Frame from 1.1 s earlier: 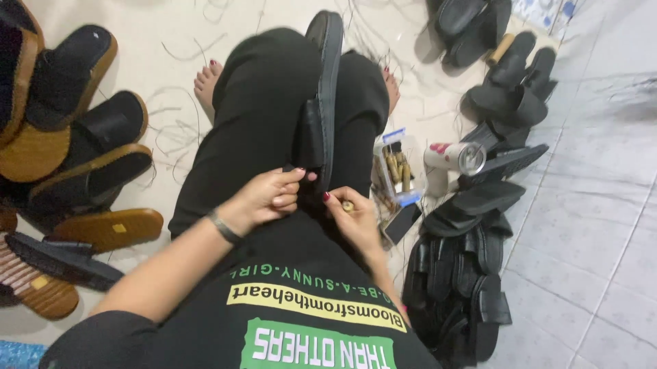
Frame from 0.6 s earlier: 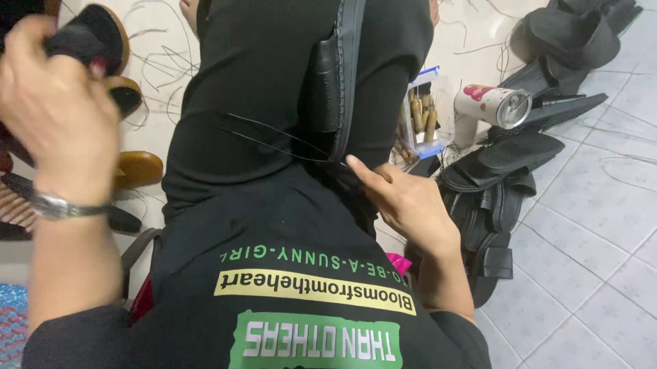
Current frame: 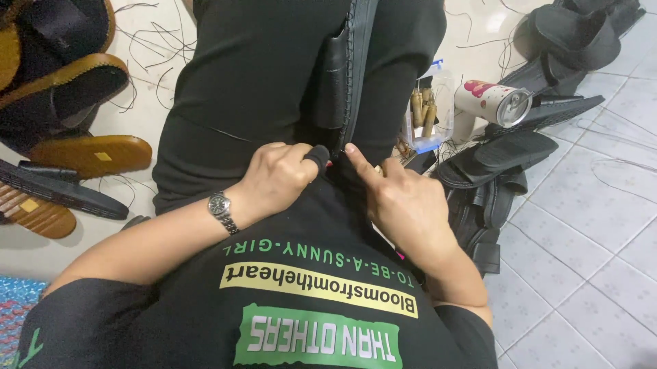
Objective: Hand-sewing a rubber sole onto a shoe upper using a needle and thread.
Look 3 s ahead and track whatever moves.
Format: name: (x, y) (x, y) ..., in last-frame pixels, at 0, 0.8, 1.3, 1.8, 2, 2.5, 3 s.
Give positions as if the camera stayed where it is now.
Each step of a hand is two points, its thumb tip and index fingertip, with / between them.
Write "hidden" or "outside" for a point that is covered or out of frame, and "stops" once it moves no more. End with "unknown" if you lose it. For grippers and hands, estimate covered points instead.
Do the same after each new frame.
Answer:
wooden-handled sewing awl: (377, 170) (359, 165) (348, 162) (354, 161) (355, 157) (395, 189) (405, 197)
thin black sewing thread: (248, 141) (242, 146) (243, 146) (286, 155) (303, 158) (345, 167) (354, 175)
left hand: (322, 158)/(302, 171) (307, 158)/(296, 180) (302, 159)/(289, 183) (305, 184)/(292, 179) (322, 182)/(330, 176) (328, 173)/(331, 158) (330, 161)/(330, 141)
right hand: (376, 179)/(347, 149) (364, 176)/(349, 161) (349, 165)/(338, 155) (359, 167)/(361, 152) (357, 165)/(356, 154) (404, 206)/(376, 177) (366, 200)/(373, 192)

